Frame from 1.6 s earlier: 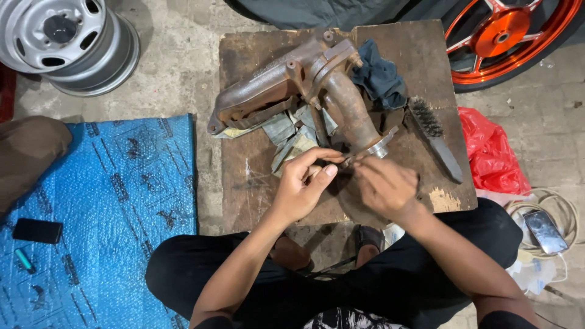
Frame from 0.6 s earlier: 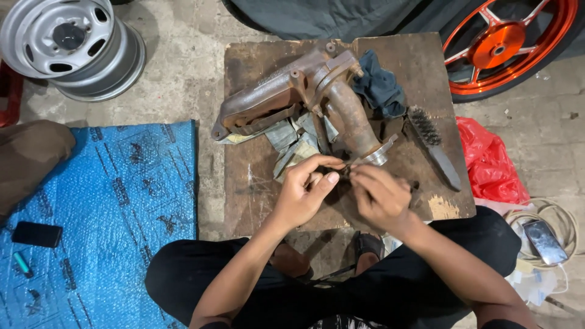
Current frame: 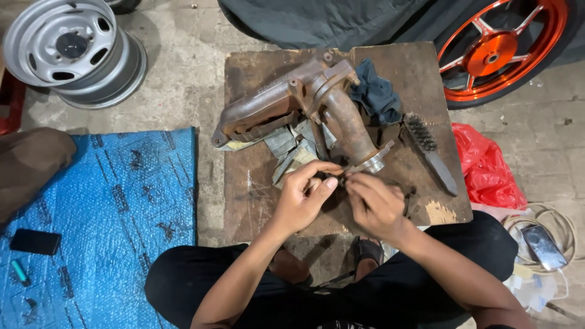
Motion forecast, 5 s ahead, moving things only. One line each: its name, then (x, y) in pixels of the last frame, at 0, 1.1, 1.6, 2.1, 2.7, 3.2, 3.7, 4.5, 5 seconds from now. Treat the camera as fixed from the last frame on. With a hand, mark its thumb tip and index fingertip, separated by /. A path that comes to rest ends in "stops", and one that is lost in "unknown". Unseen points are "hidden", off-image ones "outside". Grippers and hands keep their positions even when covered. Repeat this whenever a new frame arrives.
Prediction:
left hand: (335, 178)/(341, 169) (341, 184)/(342, 170) (342, 185)/(344, 172) (342, 186)/(345, 173) (343, 187)/(344, 173) (342, 186)/(344, 171) (342, 187)/(344, 172) (342, 188)/(343, 173) (328, 179)/(342, 171)

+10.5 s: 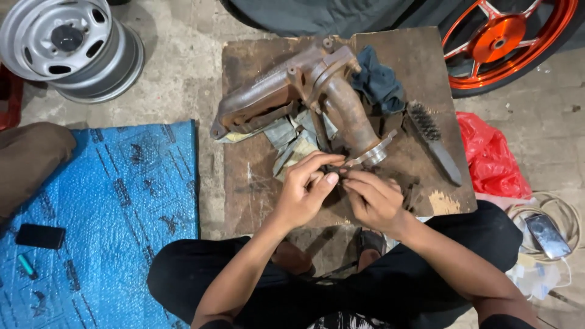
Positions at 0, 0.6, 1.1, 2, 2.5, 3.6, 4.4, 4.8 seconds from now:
small folded piece of sandpaper: (343, 175) (353, 167) (347, 170) (343, 187) (345, 188) (366, 167) (345, 170) (348, 170)
left hand: (334, 173)/(344, 159) (332, 170)/(345, 159) (337, 174)/(345, 157) (333, 183)/(341, 166) (334, 193)/(341, 168) (338, 180)/(339, 165) (337, 184)/(342, 152) (335, 188)/(340, 152)
right hand: (342, 178)/(341, 185) (359, 166)/(358, 172) (354, 174)/(353, 179) (346, 191)/(351, 199) (351, 200)/(358, 208) (380, 166)/(376, 167) (349, 170)/(347, 176) (353, 173)/(356, 174)

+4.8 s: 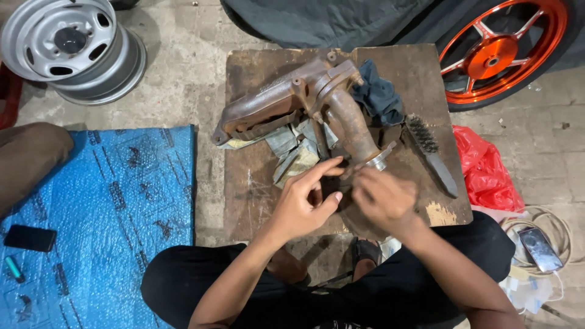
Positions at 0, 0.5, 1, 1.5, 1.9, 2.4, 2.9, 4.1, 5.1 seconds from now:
left hand: (338, 196)/(343, 161) (336, 197)/(343, 162) (336, 197)/(341, 161) (336, 198)/(345, 160) (337, 197)/(344, 159) (337, 198)/(343, 159) (337, 196)/(344, 158) (335, 182)/(346, 159) (341, 185)/(348, 165)
right hand: (355, 182)/(358, 183) (351, 183)/(352, 182) (361, 179)/(363, 179) (344, 189)/(343, 190) (356, 178)/(356, 177) (354, 180)/(352, 181) (351, 180)/(347, 184) (352, 177)/(348, 179) (351, 175)/(348, 176)

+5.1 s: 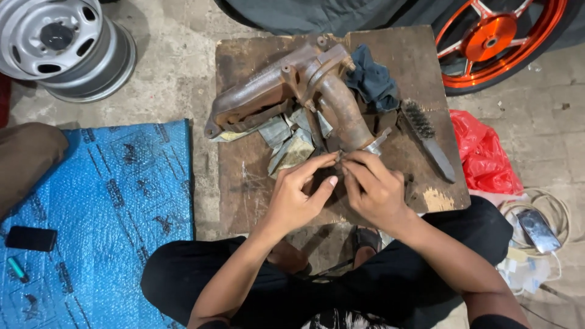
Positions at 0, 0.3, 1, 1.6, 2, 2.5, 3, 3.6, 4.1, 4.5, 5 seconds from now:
right hand: (344, 164)/(341, 166) (345, 165)/(342, 167) (347, 172)/(345, 177) (348, 168)/(341, 169) (347, 171)/(340, 173) (351, 166)/(345, 167) (347, 172)/(342, 176) (347, 172)/(341, 169) (349, 173)/(342, 171) (347, 173)/(341, 171) (351, 165)/(344, 163)

